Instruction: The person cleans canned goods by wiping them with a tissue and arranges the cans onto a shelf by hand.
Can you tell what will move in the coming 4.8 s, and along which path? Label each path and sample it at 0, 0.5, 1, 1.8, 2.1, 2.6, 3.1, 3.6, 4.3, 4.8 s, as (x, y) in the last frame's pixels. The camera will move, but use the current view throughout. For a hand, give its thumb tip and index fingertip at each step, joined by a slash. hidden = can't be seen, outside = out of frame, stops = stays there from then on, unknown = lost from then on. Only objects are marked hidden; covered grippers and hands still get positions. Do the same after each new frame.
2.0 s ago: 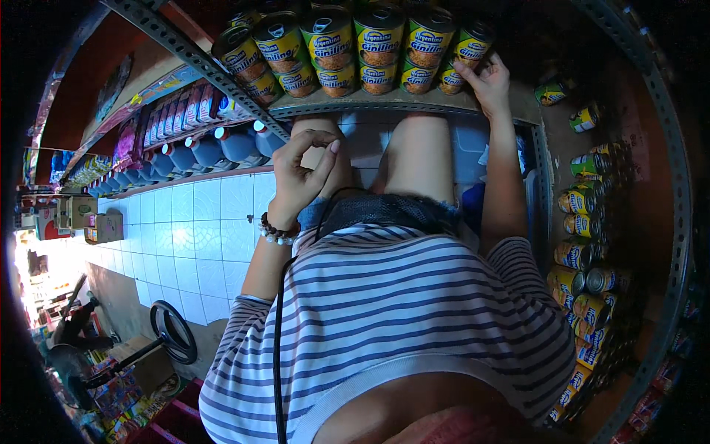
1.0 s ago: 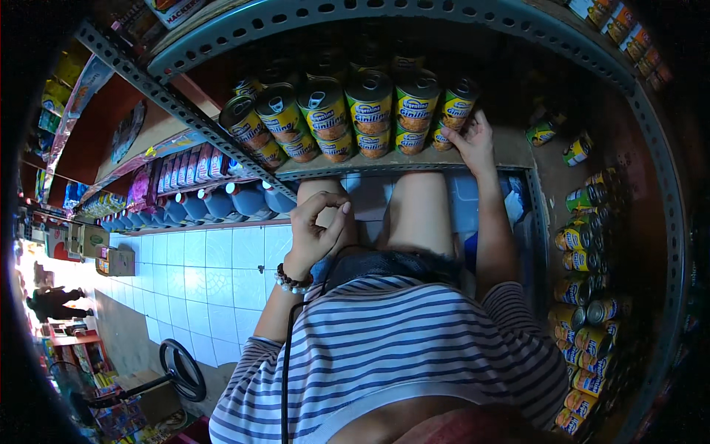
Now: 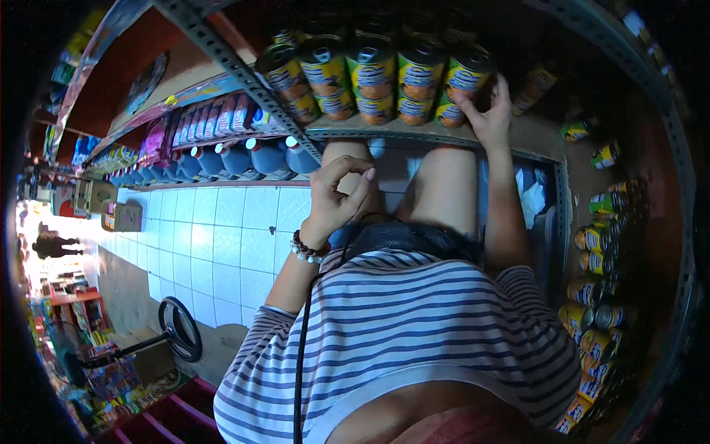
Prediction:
large yellow Argentina Giniling can: (467, 71) (510, 75) (322, 32) (287, 35) (288, 34) (280, 31) stops
large yellow and green Giniling can: (451, 110) (451, 110) (451, 110) (451, 110) (451, 110) (451, 110) (458, 103) (468, 46) (348, 26) (347, 27)
left hand: (369, 172)/(368, 169) (344, 174)/(342, 171) (327, 153)/(324, 149) (300, 169)/(298, 165) (303, 171)/(300, 167) (316, 163)/(314, 161) (342, 165)/(341, 164) (365, 207)/(357, 172) unknown
right hand: (457, 93)/(485, 68) (497, 90)/(521, 78) (326, 59)/(342, 2) (288, 48)/outside (292, 50)/outside (487, 95)/(522, 73) (440, 112)/(470, 88) (459, 76)/(493, 37) (353, 38)/outside (355, 44)/outside

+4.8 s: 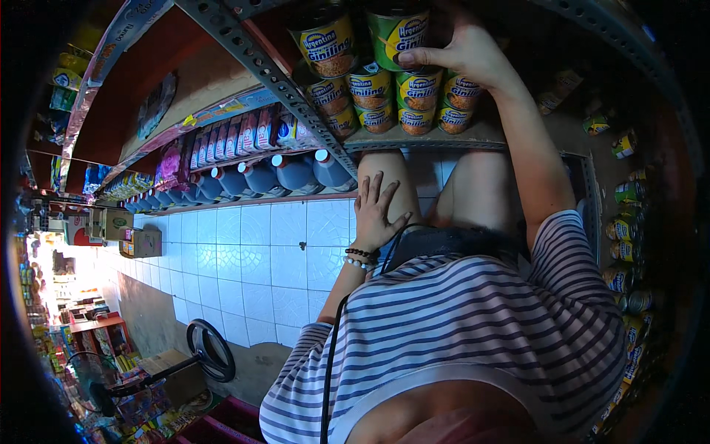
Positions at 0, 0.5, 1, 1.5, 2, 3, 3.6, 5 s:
large yellow Argentina Giniling can: hidden hidden hidden (481, 46) (481, 46) (492, 31) (460, 37) (464, 35)
left hand: (408, 216)/(397, 183) (407, 217)/(396, 183) (407, 215)/(398, 182) (415, 217)/(406, 182) (468, 227)/(460, 186) (444, 225)/(436, 182) (434, 226)/(426, 185) (414, 218)/(380, 180)
right hand: (404, 55)/outside (396, 54)/outside (483, 48)/(505, 16) (566, 149)/(578, 135) (501, 65)/(518, 45) (488, 26)/outside (458, 39)/outside (458, 10)/outside

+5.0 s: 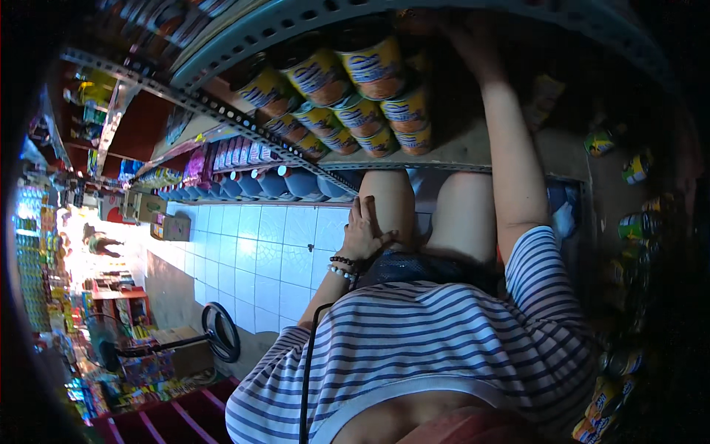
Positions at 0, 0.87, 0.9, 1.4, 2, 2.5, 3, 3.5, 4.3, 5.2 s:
stack of two small yellow Giniling cans: (543, 102) (543, 102) (543, 102) (543, 102) (543, 102) (543, 102) (543, 102) (550, 100) (510, 103) (455, 108)
left hand: (395, 234)/(366, 195) (401, 232)/(378, 194) (401, 232)/(378, 194) (402, 231)/(379, 194) (402, 232)/(380, 194) (402, 232)/(380, 193) (395, 228)/(380, 192) (396, 212)/(391, 192) (454, 219)/(460, 198) (422, 212)/(424, 193)
right hand: (422, 24)/outside (442, 2)/outside (442, 3)/outside (440, 10)/outside (449, 14)/outside (463, 22)/(467, 7) (546, 102)/(585, 104) (529, 91)/(579, 85) (498, 123)/(525, 98) (449, 141)/(477, 97)

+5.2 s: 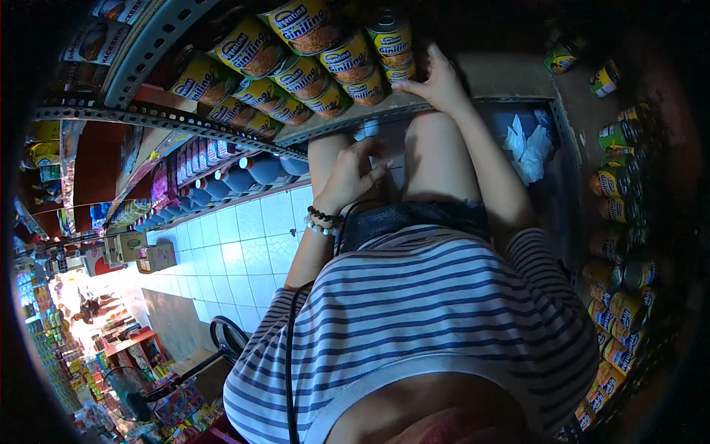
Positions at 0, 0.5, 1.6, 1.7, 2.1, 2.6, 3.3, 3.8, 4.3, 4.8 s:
small green and yellow can: (562, 55) (562, 55) (485, 60) (486, 60) (486, 57) (484, 61) (484, 61) (485, 59) (480, 60) (454, 55)
small yellow Giniling can: hidden hidden hidden hidden (520, 25) (488, 26) (486, 27) (487, 24) (484, 27) (459, 19)
left hand: (387, 165)/(385, 145) (386, 169)/(382, 149) (498, 81)/(470, 49) (498, 82)/(472, 51) (503, 79)/(467, 45) (501, 79)/(469, 47) (499, 72)/(470, 48) (498, 72)/(471, 46) (493, 75)/(464, 47) (442, 144)/(438, 107)
right hand: (397, 87)/(415, 38) (527, 40)/(579, 51) (539, 34)/(572, 34) (544, 34)/(577, 35) (519, 38)/(537, 20) (487, 46)/(503, 19) (500, 41)/(501, 17) (494, 41)/(495, 14) (487, 56)/(499, 25) (463, 54)/(474, 22)

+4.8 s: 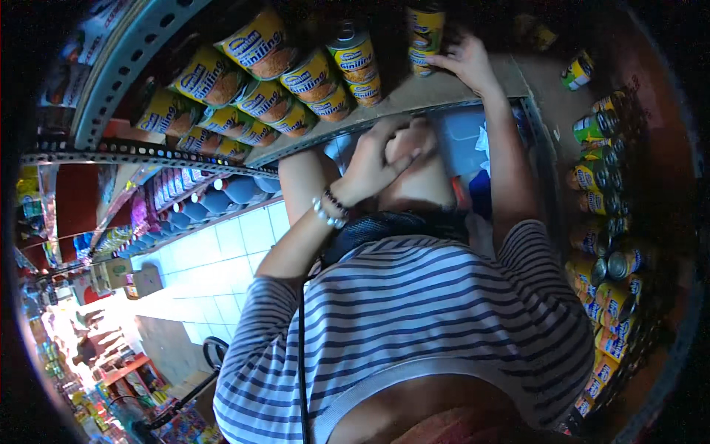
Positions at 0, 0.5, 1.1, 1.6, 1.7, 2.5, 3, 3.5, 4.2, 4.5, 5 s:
small yellow Giniling can: (425, 24) (360, 19) (344, 14) stops
small yellow Giniling can: hidden hidden hidden hidden hidden hidden (515, 24) (465, 30) stops
left hand: (413, 153)/(408, 116) (342, 191)/(338, 174) (339, 189)/(336, 172) (361, 185)/(360, 166) (369, 184)/(369, 165) (461, 65)/(429, 45) (466, 70)/(436, 53) (470, 72)/(442, 49) stops
right hand: (431, 58)/(442, 24) (369, 63)/(364, 19) (378, 49)/(372, 14) (515, 13)/outside (514, 13)/outside (474, 30)/(493, 6) (499, 31)/(508, 21) (466, 44)/(468, 13) (472, 41)/(464, 5) (475, 40)/(468, 10) (474, 40)/(470, 7)

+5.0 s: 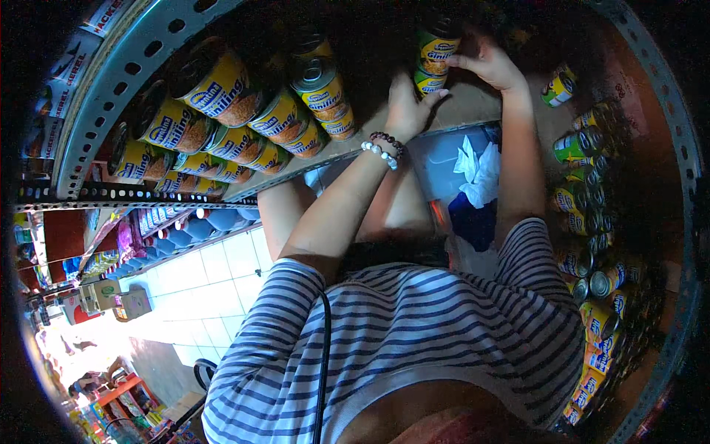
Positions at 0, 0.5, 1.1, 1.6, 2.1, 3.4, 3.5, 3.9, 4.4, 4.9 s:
small green and yellow can: (429, 81) (430, 80) (427, 82) (427, 81) (428, 80) (382, 61) (378, 56) hidden hidden hidden
small yellow Giniling can: (438, 49) (437, 50) (435, 48) (437, 47) (438, 46) (374, 26) (372, 20) (323, 21) (313, 22) (316, 20)
left hand: (446, 93)/(416, 72) (447, 96)/(418, 74) (444, 95)/(415, 74) (443, 95)/(415, 73) (444, 94)/(418, 72) (402, 208)/(398, 162) (390, 223)/(388, 178) (355, 235)/(350, 197) (355, 232)/(352, 196) (382, 236)/(386, 197)
right hand: (450, 61)/(446, 25) (453, 63)/(449, 25) (444, 73)/(443, 26) (438, 77)/(436, 41) (436, 79)/(436, 40) (382, 59)/(381, 25) (385, 49)/(385, 18) (349, 47)/(343, 23) (343, 50)/(336, 26) (509, 31)/(534, 26)

